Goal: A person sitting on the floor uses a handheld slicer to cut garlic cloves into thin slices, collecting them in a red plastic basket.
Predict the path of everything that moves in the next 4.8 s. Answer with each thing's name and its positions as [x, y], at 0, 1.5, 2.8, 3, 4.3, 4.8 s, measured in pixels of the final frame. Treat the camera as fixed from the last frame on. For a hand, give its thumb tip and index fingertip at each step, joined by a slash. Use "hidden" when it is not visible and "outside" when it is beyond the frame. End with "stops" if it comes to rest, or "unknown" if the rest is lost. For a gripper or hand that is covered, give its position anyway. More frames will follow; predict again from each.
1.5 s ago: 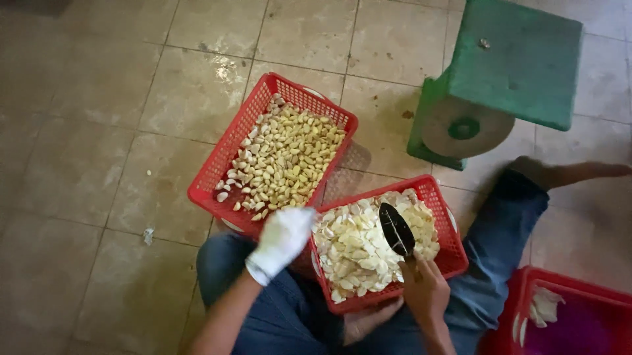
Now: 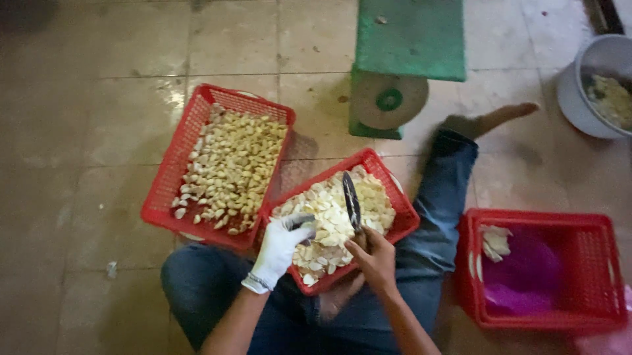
black handheld slicer: [352, 205] [320, 235] [316, 237] [324, 221] [349, 218] [350, 218]
peeled garlic clove: hidden [314, 239] [317, 245] [324, 228] hidden hidden
left hand: [310, 229]/[312, 219] [295, 227]/[307, 221] [290, 215]/[312, 209] [293, 224]/[310, 218] [316, 252]/[316, 239] [189, 210]/[188, 214]
right hand: [348, 245]/[357, 228] [337, 264]/[341, 254] [334, 263]/[340, 247] [340, 250]/[348, 236] [362, 250]/[367, 233] [361, 250]/[370, 235]

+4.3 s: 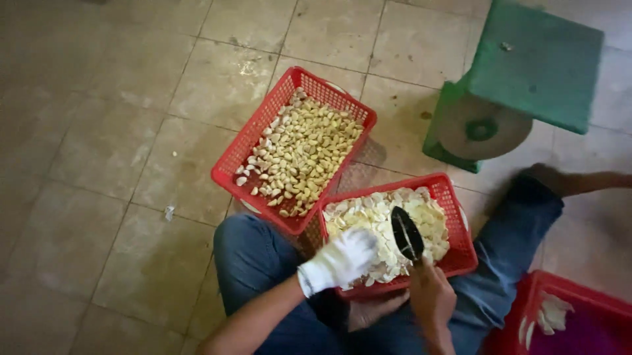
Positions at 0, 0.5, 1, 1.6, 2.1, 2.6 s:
black handheld slicer: [407, 235] [406, 235] [404, 234] [384, 236] [393, 242] [368, 249]
peeled garlic clove: [241, 180] hidden hidden hidden [361, 243] hidden
left hand: [371, 259]/[375, 246] [251, 178]/[248, 181] [281, 184]/[280, 181] [379, 267]/[389, 256] [353, 234]/[365, 230] [346, 225]/[369, 229]
right hand: [412, 271]/[422, 256] [410, 271]/[423, 259] [404, 271]/[418, 260] [376, 282]/[388, 262] [393, 280]/[400, 266] [381, 281]/[388, 268]

